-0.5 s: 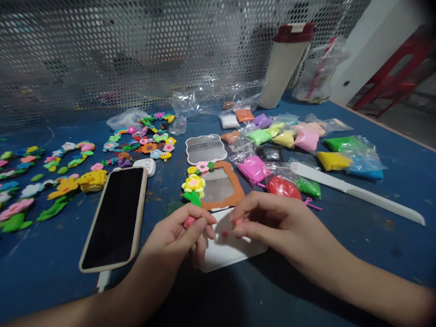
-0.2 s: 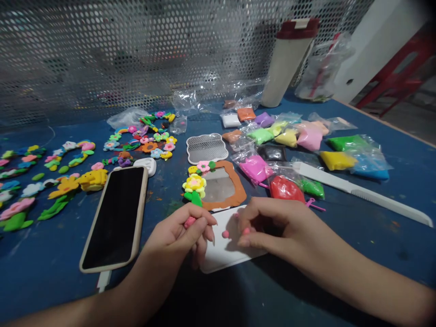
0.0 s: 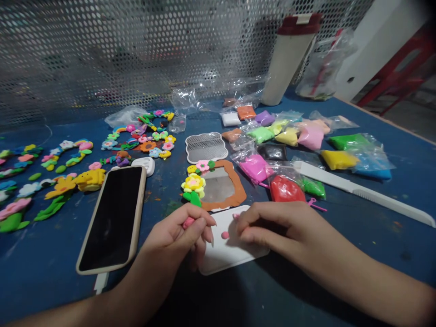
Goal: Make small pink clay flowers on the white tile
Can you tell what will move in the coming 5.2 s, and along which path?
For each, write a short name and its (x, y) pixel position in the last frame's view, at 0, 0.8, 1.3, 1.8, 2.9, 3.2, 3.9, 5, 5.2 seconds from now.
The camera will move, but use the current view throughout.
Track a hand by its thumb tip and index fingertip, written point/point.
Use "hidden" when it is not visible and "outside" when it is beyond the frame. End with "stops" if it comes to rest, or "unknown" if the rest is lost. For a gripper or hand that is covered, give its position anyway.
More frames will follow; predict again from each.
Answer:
pink clay lump: (189, 223) (189, 220) (189, 219) (196, 234) (219, 237) (226, 242) (224, 251) (216, 232) hidden
small pink clay ball: hidden hidden hidden hidden hidden (240, 245) hidden (245, 211) (250, 220)
left hand: (209, 215)/(212, 233) (207, 215)/(212, 224) (202, 214)/(211, 208) (221, 233)/(220, 240) (224, 235)/(228, 243) (233, 240)/(226, 240) (236, 253)/(221, 247) (221, 225)/(221, 233) (222, 227)/(220, 236)
right hand: (240, 235)/(239, 242) (238, 234)/(232, 241) (244, 234)/(234, 222) (235, 259)/(221, 263) (246, 237)/(247, 248) (236, 252)/(227, 249) (232, 257)/(228, 262) (243, 214)/(234, 206) (241, 221)/(238, 225)

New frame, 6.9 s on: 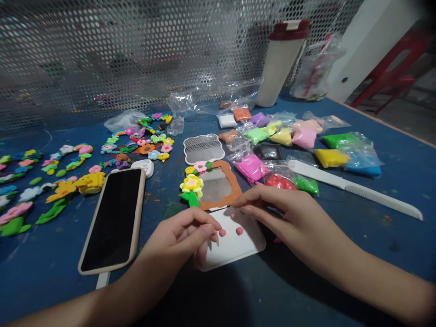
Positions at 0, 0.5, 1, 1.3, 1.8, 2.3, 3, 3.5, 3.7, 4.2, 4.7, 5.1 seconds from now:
pink clay lump: hidden hidden (184, 212) (185, 214) (189, 212) (196, 214) (207, 234) (207, 237) (204, 231) (198, 219) (209, 231) (209, 233)
small pink clay ball: (246, 208) (243, 210) (228, 215) (219, 218) (204, 223) (204, 223) (204, 223) (204, 223) (204, 223) hidden hidden hidden
small pink clay ball: hidden hidden hidden hidden hidden hidden hidden hidden (238, 213) (237, 204) (226, 230) (222, 235)
left hand: (219, 224)/(217, 234) (201, 216)/(205, 226) (194, 208)/(197, 215) (198, 209)/(200, 217) (197, 209)/(203, 211) (206, 215)/(209, 212) (214, 233)/(218, 253) (215, 235)/(213, 260) (201, 217)/(209, 230) (205, 216)/(207, 219) (216, 228)/(212, 237) (215, 231)/(212, 242)
right hand: (243, 208)/(238, 215) (237, 213)/(236, 218) (212, 222)/(204, 223) (210, 223)/(204, 226) (216, 214)/(203, 217) (248, 209)/(221, 206) (216, 239)/(211, 238) (224, 242)/(222, 251) (235, 216)/(236, 223) (232, 206)/(232, 208) (217, 239)/(217, 235) (220, 237)/(223, 244)

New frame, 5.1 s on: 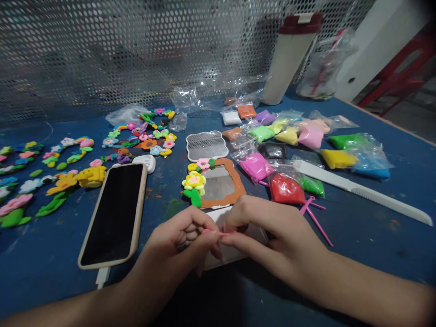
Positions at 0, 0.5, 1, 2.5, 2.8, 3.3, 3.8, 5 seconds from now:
pink clay lump: (213, 232) (210, 220) (212, 224) (200, 226) (197, 222) hidden hidden hidden
small pink clay ball: (227, 234) (236, 207) (236, 214) (237, 209) (248, 202) (242, 218) (234, 236) hidden
left hand: (219, 230)/(215, 241) (211, 217)/(216, 222) (211, 222)/(215, 238) (216, 224)/(218, 231) (210, 219)/(214, 227) (201, 210)/(211, 221) (199, 209)/(208, 227) unknown
right hand: (224, 236)/(228, 244) (233, 203)/(242, 210) (233, 204)/(238, 216) (234, 212)/(229, 216) (244, 206)/(245, 209) (235, 221)/(234, 224) (230, 238)/(228, 244) (227, 262)/(221, 263)

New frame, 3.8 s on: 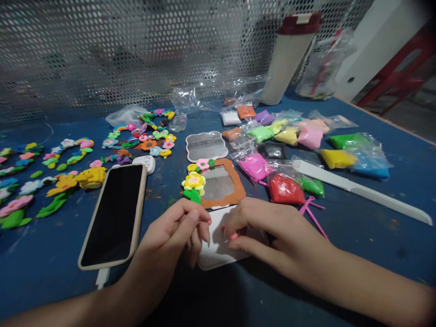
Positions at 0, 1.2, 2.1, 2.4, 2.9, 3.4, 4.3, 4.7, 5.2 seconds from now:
pink clay lump: hidden hidden hidden hidden hidden (213, 214) (216, 231) (228, 255) (234, 266)
small pink clay ball: (234, 236) hidden hidden hidden hidden hidden (250, 217) stops
right hand: (230, 239)/(227, 244) (227, 262)/(221, 263) (148, 294)/(157, 298) (146, 293)/(154, 300) (171, 259)/(162, 265) (249, 216)/(247, 220) (254, 222)/(247, 217) (246, 262)/(236, 274) (252, 275)/(247, 287)

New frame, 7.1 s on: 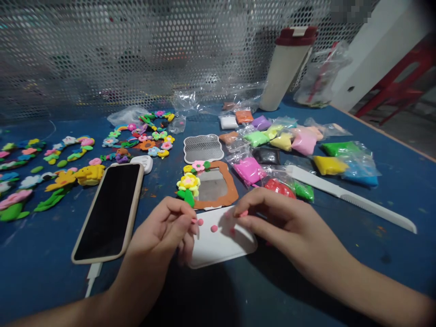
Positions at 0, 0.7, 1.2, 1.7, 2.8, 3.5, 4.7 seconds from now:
pink clay lump: (193, 221) (214, 243) (215, 253) (185, 217) (191, 239) hidden (188, 216)
small pink clay ball: (244, 213) (231, 242) (230, 252) (240, 209) (250, 220) (234, 231) (213, 229)
left hand: (192, 210)/(193, 223) (224, 240)/(219, 235) (219, 253)/(220, 246) (193, 212)/(188, 225) (198, 241)/(194, 248) (198, 222)/(192, 238) (194, 219)/(198, 218)
right hand: (239, 218)/(236, 224) (226, 248)/(219, 249) (223, 254)/(222, 259) (237, 208)/(229, 209) (235, 222)/(241, 224) (228, 235)/(225, 237) (222, 247)/(207, 242)

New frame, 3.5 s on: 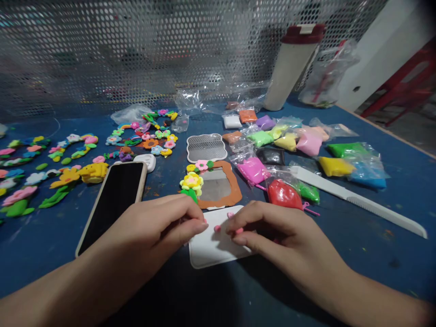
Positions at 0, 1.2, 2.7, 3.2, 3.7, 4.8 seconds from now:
small pink clay ball: (239, 232) (217, 229) (221, 247) (219, 244) (224, 246) (219, 251)
left hand: (203, 222)/(197, 238) (199, 219)/(202, 217) (197, 255)/(197, 271) unknown
right hand: (233, 236)/(230, 238) (227, 247)/(211, 242) (274, 229)/(251, 245) (246, 258)/(227, 253) (250, 241)/(230, 240) (230, 247)/(222, 250)

